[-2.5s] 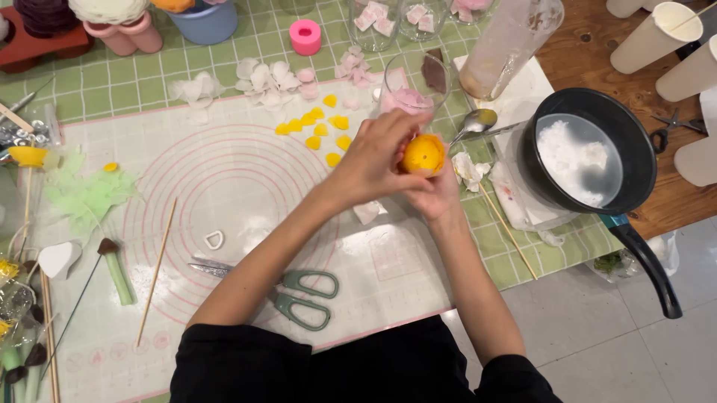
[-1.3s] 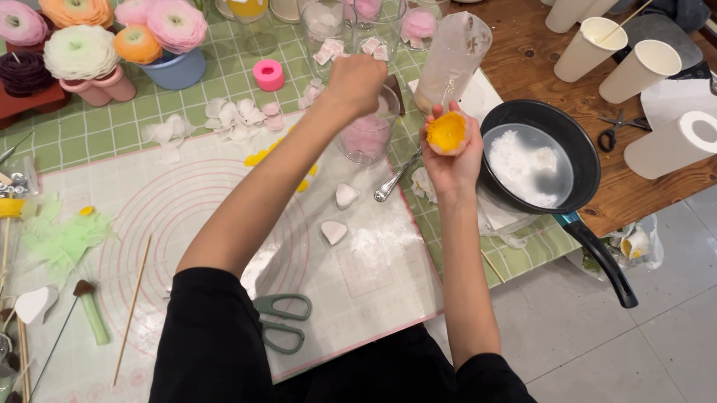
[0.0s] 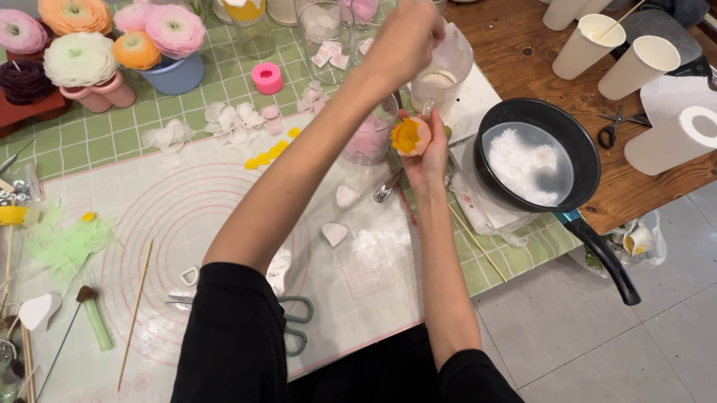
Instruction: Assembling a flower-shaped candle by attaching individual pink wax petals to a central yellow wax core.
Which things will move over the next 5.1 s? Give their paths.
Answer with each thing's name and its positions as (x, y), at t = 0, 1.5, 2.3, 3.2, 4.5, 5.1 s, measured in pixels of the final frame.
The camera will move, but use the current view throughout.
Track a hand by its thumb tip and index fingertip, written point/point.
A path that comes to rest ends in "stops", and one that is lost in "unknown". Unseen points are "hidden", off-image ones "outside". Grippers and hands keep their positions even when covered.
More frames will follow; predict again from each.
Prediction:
yellow wax flower candle with pink petals: (410, 137) (438, 128) (426, 133) (429, 111) (381, 179) (380, 180)
pale pink wax petal: (439, 47) hidden hidden (461, 27) (375, 158) (370, 164)
left hand: (428, 38)/(437, 34) (470, 59)/(475, 59) (470, 69)/(475, 71) (450, 21)/(448, 24) (357, 176)/(364, 156) (350, 185)/(356, 172)
right hand: (437, 111)/(420, 118) (477, 118)/(464, 120) (468, 124)/(454, 123) (470, 102)/(455, 97) (398, 148)/(386, 144) (391, 150)/(384, 146)

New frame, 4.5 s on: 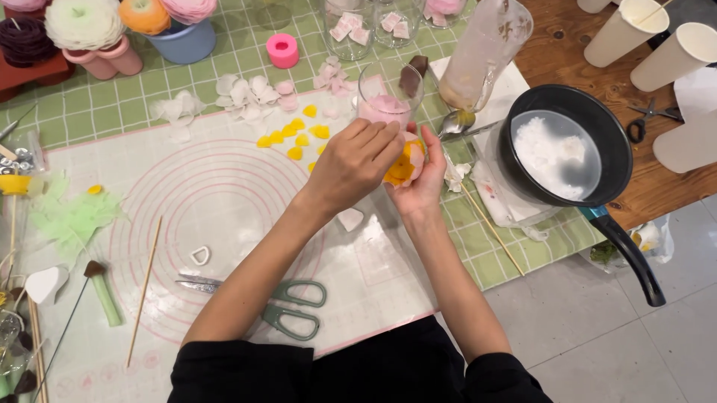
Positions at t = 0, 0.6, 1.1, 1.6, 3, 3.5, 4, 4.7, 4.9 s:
pale pink wax petal: (408, 138) (401, 144) (407, 149) (406, 153) hidden hidden hidden hidden hidden
left hand: (387, 156)/(397, 135) (378, 165)/(387, 152) (399, 164)/(414, 136) (396, 157)/(412, 139) (379, 140)/(382, 132) (381, 137)/(388, 128) (388, 148)/(391, 132) (385, 145)/(402, 136) (382, 143)/(397, 130)
right hand: (426, 129)/(413, 125) (418, 132)/(410, 126) (420, 136)/(404, 129) (418, 136)/(405, 135) (418, 139)/(398, 136) (422, 141)/(403, 136) (421, 139)/(396, 137) (421, 135)/(380, 137) (422, 137)/(388, 138)

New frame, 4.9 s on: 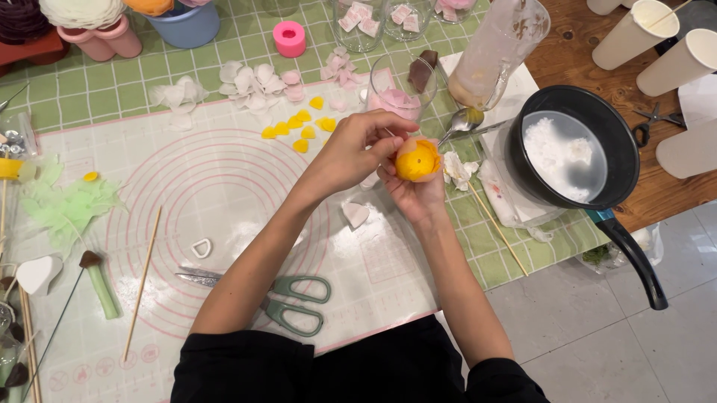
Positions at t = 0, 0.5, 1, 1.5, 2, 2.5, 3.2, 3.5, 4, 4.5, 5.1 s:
yellow wax flower candle with pink petals: (418, 160) (422, 162) (427, 159) (441, 150) (437, 156) (447, 143) (450, 157) (485, 148) (497, 108) (470, 114) (455, 124)
pale pink wax petal: hidden hidden hidden hidden hidden hidden hidden hidden (417, 92) (425, 38) (491, 21)
left hand: (399, 142)/(414, 129) (401, 145)/(416, 135) (397, 139)/(411, 128) (432, 193)/(434, 127) (416, 182)/(443, 134) (415, 125)/(432, 86) (400, 115)/(422, 101) (401, 123)/(407, 102) (397, 81)/(412, 76) (422, 50)/(430, 27) (495, 19)/(498, 18)
right hand: (434, 137)/(401, 137) (436, 139)/(405, 144) (447, 138)/(410, 142) (463, 143)/(437, 128) (456, 137)/(421, 128) (461, 133)/(439, 122) (467, 143)/(440, 133) (502, 133)/(487, 125) (522, 95)/(505, 83) (490, 93)/(478, 86) (483, 102)/(467, 100)

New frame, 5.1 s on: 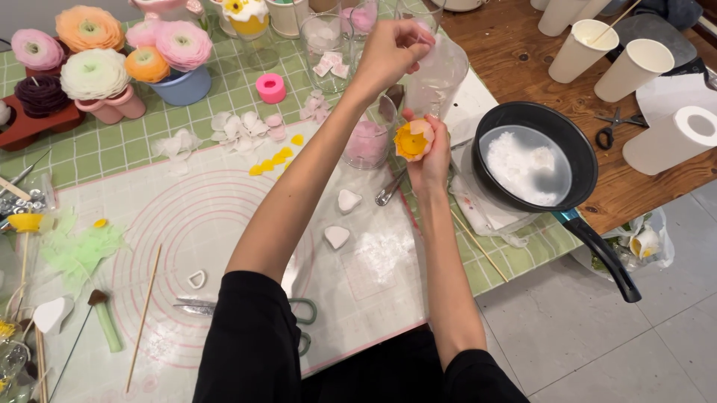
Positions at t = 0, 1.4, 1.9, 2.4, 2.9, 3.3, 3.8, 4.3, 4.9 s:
yellow wax flower candle with pink petals: (413, 140) (425, 147) (426, 148) (426, 146) (434, 140) (425, 149) (427, 148) (438, 131) (449, 120)
pale pink wax petal: (423, 47) hidden hidden hidden (479, 63) (481, 59) (483, 53) (486, 47) (447, 39)
left hand: (427, 45)/(430, 44) (481, 70)/(483, 69) (478, 77)/(481, 79) (475, 75)/(480, 73) (467, 61)/(468, 57) (471, 77)/(477, 77) (470, 79)/(473, 83) (480, 37)/(480, 28) (429, 36)/(428, 39)
right hand: (435, 117)/(420, 117) (450, 129)/(443, 127) (454, 131)/(444, 125) (452, 129)/(447, 124) (459, 118)/(453, 116) (451, 130)/(447, 126) (451, 130)/(448, 127) (463, 113)/(456, 107) (474, 111)/(461, 101)

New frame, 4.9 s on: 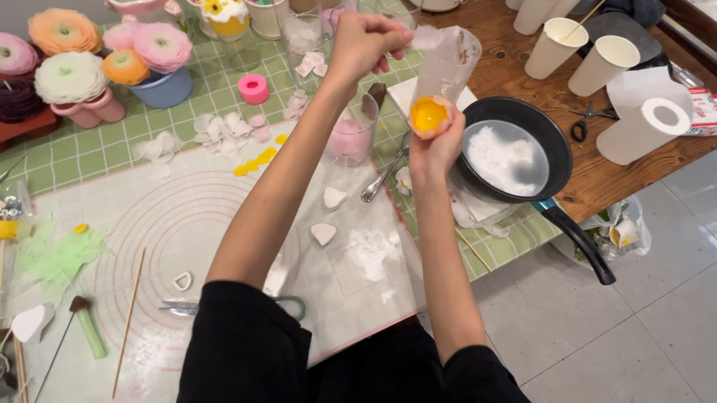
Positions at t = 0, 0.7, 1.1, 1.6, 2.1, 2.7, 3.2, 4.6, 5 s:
yellow wax flower candle with pink petals: (430, 116) (374, 163) (371, 169) (375, 170) (373, 170) (374, 172) (371, 173) (370, 177) (374, 165)
pale pink wax petal: (425, 37) (355, 139) (366, 147) (369, 153) (367, 153) (369, 156) (368, 160) (365, 161) hidden
left hand: (407, 34)/(406, 37) (345, 147)/(346, 136) (350, 162)/(357, 145) (349, 166)/(359, 154) (350, 166)/(357, 156) (350, 169)/(357, 158) (350, 168)/(357, 157) (349, 166)/(357, 157) (352, 186)/(352, 113)
right hand: (454, 107)/(441, 97) (386, 140)/(372, 138) (390, 138)/(380, 142) (385, 144)/(375, 145) (394, 139)/(379, 147) (383, 148)/(375, 147) (380, 149)/(369, 147) (385, 146)/(367, 149) (389, 141)/(375, 144)

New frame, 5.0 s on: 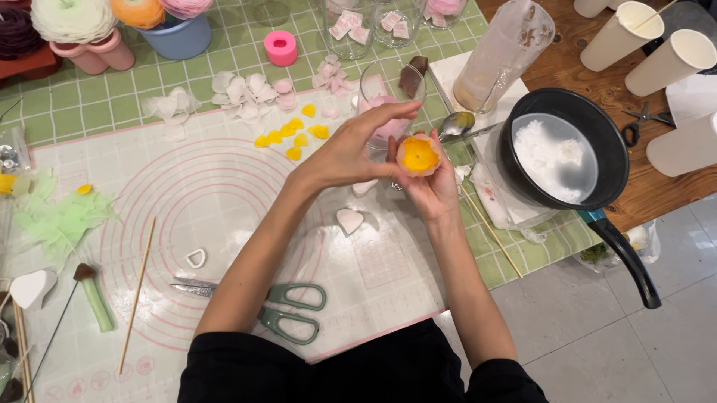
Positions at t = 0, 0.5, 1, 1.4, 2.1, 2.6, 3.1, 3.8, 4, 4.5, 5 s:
yellow wax flower candle with pink petals: (418, 156) (421, 150) (422, 149) (418, 151) (413, 149) (406, 144) (404, 142) (405, 138) (409, 143) (429, 155) (425, 153)
left hand: (406, 182)/(419, 101) (405, 181)/(422, 131) (410, 180)/(418, 125) (402, 184)/(423, 130) (415, 179)/(427, 127) (413, 176)/(420, 124) (405, 173)/(414, 121) (406, 175)/(415, 115) (408, 177)/(418, 121) (427, 191)/(437, 130) (421, 183)/(432, 126)
right hand: (438, 132)/(424, 134) (429, 142)/(410, 127) (432, 140)/(413, 124) (430, 143)/(400, 132) (443, 138)/(409, 124) (453, 136)/(401, 120) (440, 137)/(401, 125) (436, 143)/(404, 127) (448, 139)/(403, 122) (457, 136)/(413, 126) (446, 137)/(408, 128)

